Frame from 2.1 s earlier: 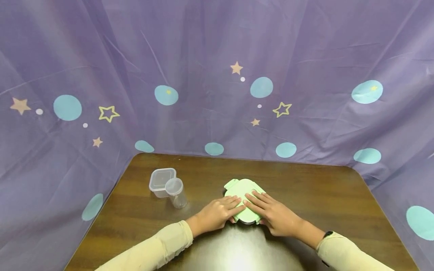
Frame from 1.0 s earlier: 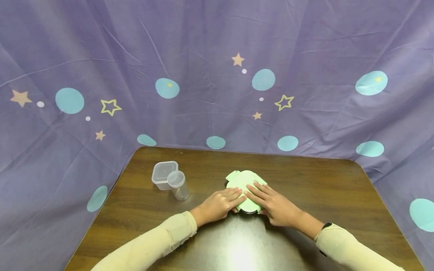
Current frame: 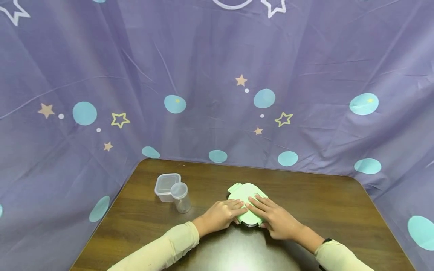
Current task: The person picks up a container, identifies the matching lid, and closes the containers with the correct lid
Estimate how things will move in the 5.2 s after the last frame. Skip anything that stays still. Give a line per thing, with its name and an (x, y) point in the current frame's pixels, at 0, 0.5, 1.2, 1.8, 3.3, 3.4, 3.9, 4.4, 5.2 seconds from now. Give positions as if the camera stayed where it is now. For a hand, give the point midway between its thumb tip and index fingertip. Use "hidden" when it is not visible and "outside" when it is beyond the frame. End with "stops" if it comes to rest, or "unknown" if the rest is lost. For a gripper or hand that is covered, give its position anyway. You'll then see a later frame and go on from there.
left hand: (239, 216) (239, 216) (239, 218) (238, 219) (226, 199) (227, 200) (226, 207) (230, 214) (233, 217)

